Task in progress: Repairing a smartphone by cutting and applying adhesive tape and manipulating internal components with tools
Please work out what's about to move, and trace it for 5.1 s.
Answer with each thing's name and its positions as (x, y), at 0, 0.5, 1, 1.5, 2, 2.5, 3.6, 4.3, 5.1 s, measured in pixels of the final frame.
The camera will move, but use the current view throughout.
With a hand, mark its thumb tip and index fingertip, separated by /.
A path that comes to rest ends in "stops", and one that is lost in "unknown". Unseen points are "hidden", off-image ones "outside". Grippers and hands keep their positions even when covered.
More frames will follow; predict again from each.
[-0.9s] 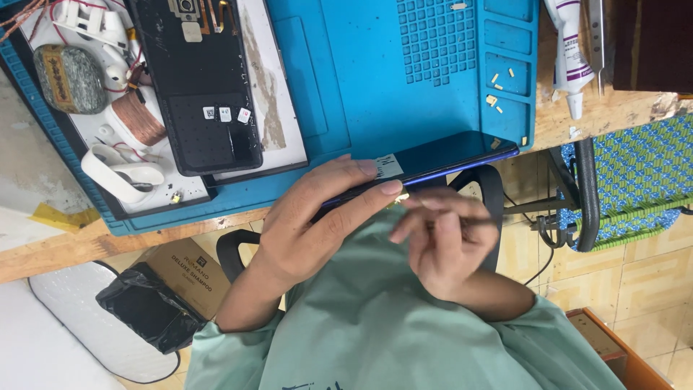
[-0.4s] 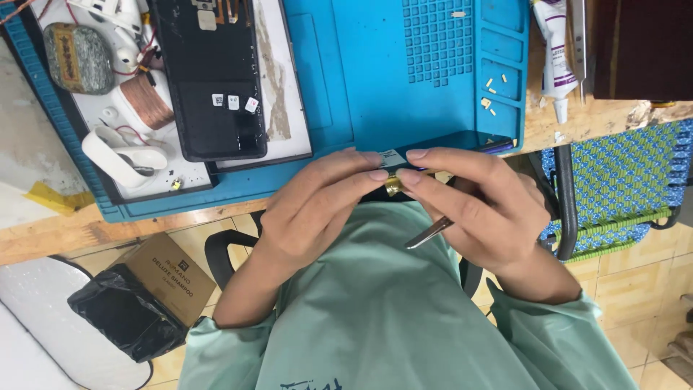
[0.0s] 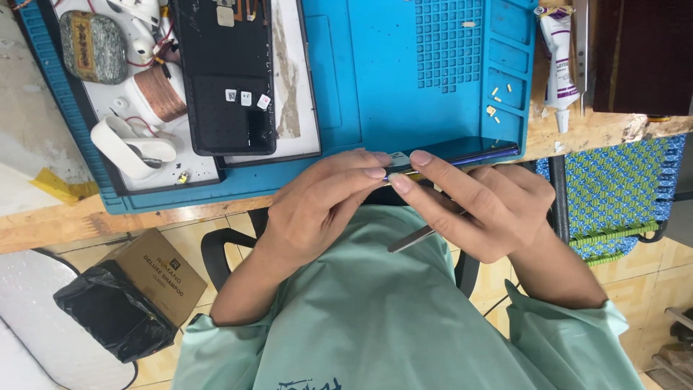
blue smartphone with label sticker: (420, 163) (418, 166) (412, 167) (413, 167) (414, 170) (416, 172) (374, 182) (402, 105) (386, 98)
metal tweezers: (429, 231) (456, 246) (433, 221) (428, 231) (417, 237) (437, 234) hidden hidden hidden
left hand: (379, 188)/(375, 170) (370, 191)/(376, 177) (368, 195)/(374, 183) (367, 202)/(373, 189) (369, 204)/(372, 191) (368, 207)/(374, 196) (330, 226)/(313, 231) (418, 214)/(333, 26) (427, 162)/outside
right hand: (428, 179)/(398, 179) (438, 201)/(420, 190) (413, 187)/(416, 172) (424, 191)/(402, 188) (438, 191)/(401, 193) (430, 200)/(415, 196) unknown

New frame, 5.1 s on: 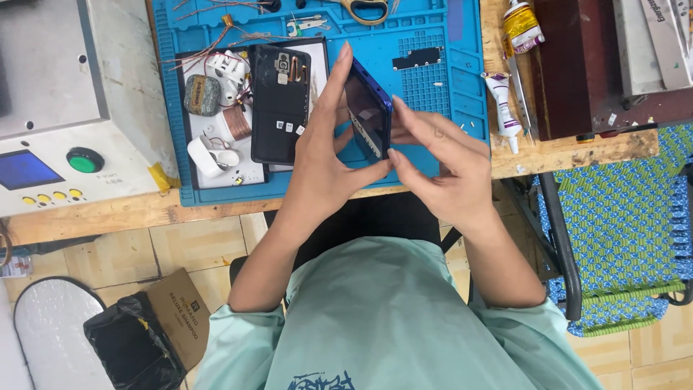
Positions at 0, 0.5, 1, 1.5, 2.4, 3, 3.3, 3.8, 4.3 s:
blue smartphone with label sticker: (368, 112) (373, 117) (383, 135) (392, 134) (388, 129) (387, 126) (388, 127) (388, 123) (381, 121)
left hand: (399, 157)/(346, 55) (399, 159)/(356, 76) (405, 173)/(349, 90) (383, 118)/(418, 102) (385, 118)/(424, 103) (376, 107)/(423, 98) (381, 114)/(423, 104) (393, 123)/(428, 114) (383, 128)/(422, 123)
right hand: (391, 149)/(398, 106) (396, 151)/(404, 124) (410, 159)/(417, 135) (441, 172)/(446, 148) (434, 159)/(441, 139) (426, 170)/(441, 134) (430, 166)/(440, 141) (434, 167)/(443, 152) (415, 170)/(417, 160)

